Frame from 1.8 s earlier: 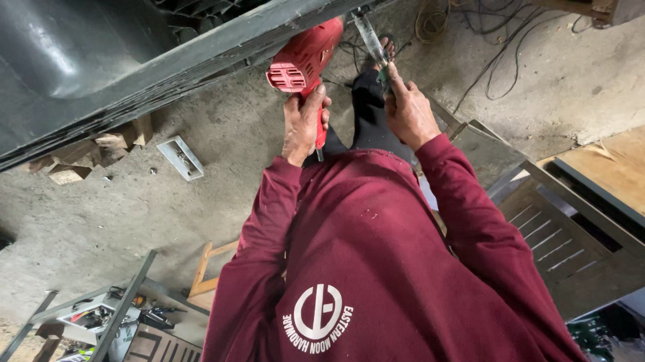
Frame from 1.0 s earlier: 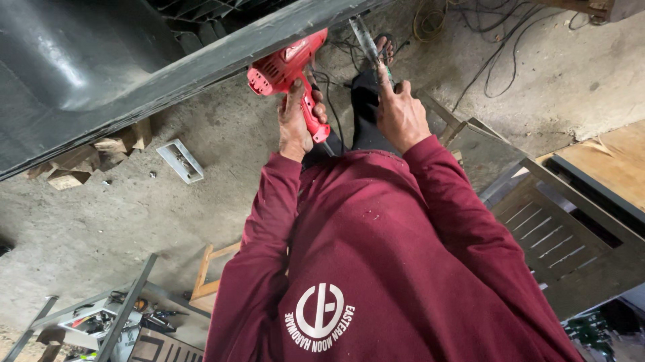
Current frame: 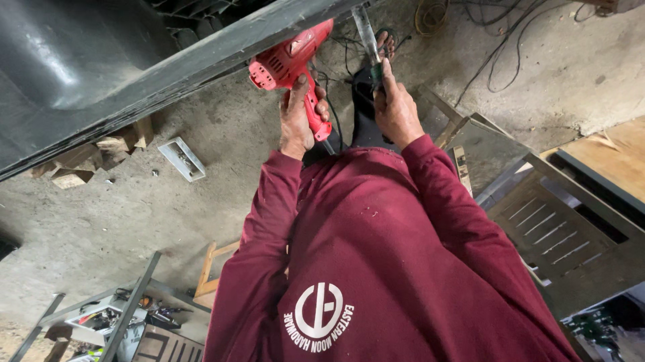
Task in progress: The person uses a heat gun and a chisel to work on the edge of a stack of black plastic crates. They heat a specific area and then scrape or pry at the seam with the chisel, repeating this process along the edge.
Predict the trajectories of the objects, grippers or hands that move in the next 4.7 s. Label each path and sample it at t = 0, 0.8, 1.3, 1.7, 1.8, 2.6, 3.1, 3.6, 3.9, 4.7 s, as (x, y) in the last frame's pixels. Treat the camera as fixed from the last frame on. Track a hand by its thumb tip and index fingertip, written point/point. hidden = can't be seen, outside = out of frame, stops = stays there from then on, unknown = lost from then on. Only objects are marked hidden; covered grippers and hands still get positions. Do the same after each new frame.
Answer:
chisel with dark green handle: (372, 53) (377, 65) (382, 60) (379, 59) (379, 61) (374, 58) (378, 63) (385, 62) (386, 67) (387, 68)
right hand: (379, 98)/(388, 61) (390, 109)/(395, 73) (394, 108)/(400, 71) (389, 103)/(394, 67) (389, 103)/(395, 69) (385, 104)/(392, 68) (384, 101)/(392, 65) (399, 104)/(401, 67) (403, 113)/(402, 75) (400, 115)/(402, 78)

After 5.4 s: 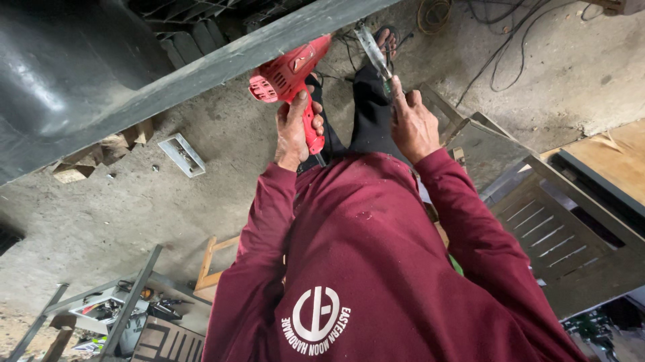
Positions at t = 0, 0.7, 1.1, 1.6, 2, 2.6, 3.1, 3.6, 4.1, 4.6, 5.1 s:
red heat gun: (291, 72) (292, 70) (293, 71) (296, 74) (296, 74) (299, 73) (305, 69) (308, 62) (307, 63) (308, 61) (310, 57)
chisel with dark green handle: (381, 66) (374, 67) (376, 70) (387, 72) (385, 59) (380, 38) (385, 38) (389, 36) (391, 32) stops
left hand: (300, 94)/(309, 91) (302, 92)/(310, 89) (303, 94)/(311, 91) (307, 97)/(314, 92) (309, 97)/(317, 92) (310, 95)/(317, 89) (318, 91)/(324, 85) (322, 84)/(327, 81) (322, 75)/(326, 77) (322, 68)/(326, 66) (324, 63)/(326, 66)
right hand: (397, 116)/(397, 78) (382, 112)/(394, 79) (392, 103)/(390, 82) (401, 112)/(404, 78) (402, 106)/(402, 70) (413, 84)/(403, 40) (408, 87)/(405, 40) (406, 81)/(406, 34) (401, 67)/(403, 21) (398, 67)/(406, 19) (396, 65)/(404, 15)

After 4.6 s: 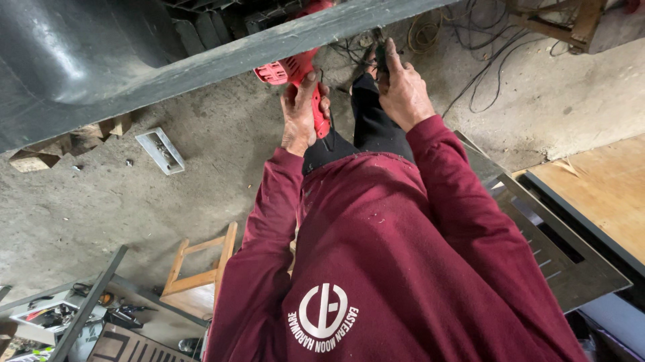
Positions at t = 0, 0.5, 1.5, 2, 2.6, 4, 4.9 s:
red heat gun: (298, 66) (300, 63) (296, 63) (296, 66) (301, 70) (295, 74) (298, 82)
chisel with dark green handle: (380, 46) (377, 43) (379, 41) (378, 42) (378, 51) (380, 64) (377, 65)
left hand: (311, 74)/(316, 73) (314, 70)/(316, 73) (310, 73)/(316, 73) (311, 72)/(316, 72) (312, 72)/(315, 74) (308, 80)/(312, 84) (309, 82)/(312, 88)
right hand: (385, 81)/(394, 36) (382, 79)/(393, 33) (383, 76)/(390, 28) (382, 78)/(389, 30) (380, 82)/(392, 37) (389, 107)/(393, 66) (385, 109)/(388, 62)

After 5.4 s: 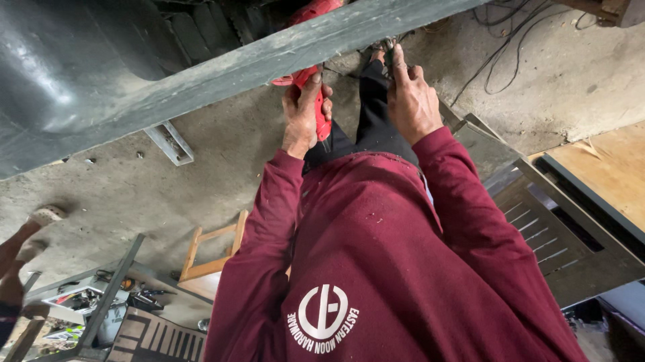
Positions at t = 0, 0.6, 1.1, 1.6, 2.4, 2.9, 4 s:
red heat gun: (304, 77) (302, 74) (299, 68) (301, 66) (308, 65) (319, 67) (331, 70)
chisel with dark green handle: (390, 54) (391, 61) (393, 61) (390, 58) (406, 53) (410, 58) (397, 30)
left hand: (316, 76)/(320, 74) (317, 78)/(320, 83) (316, 82)/(319, 79) (318, 80)/(322, 76) (325, 87)/(327, 90) (339, 98)/(340, 100) (351, 97)/(351, 98)
right hand: (394, 91)/(402, 44) (398, 94)/(405, 52) (404, 101)/(411, 61) (398, 98)/(407, 56) (423, 92)/(425, 53) (427, 107)/(430, 66) (397, 66)/(413, 17)

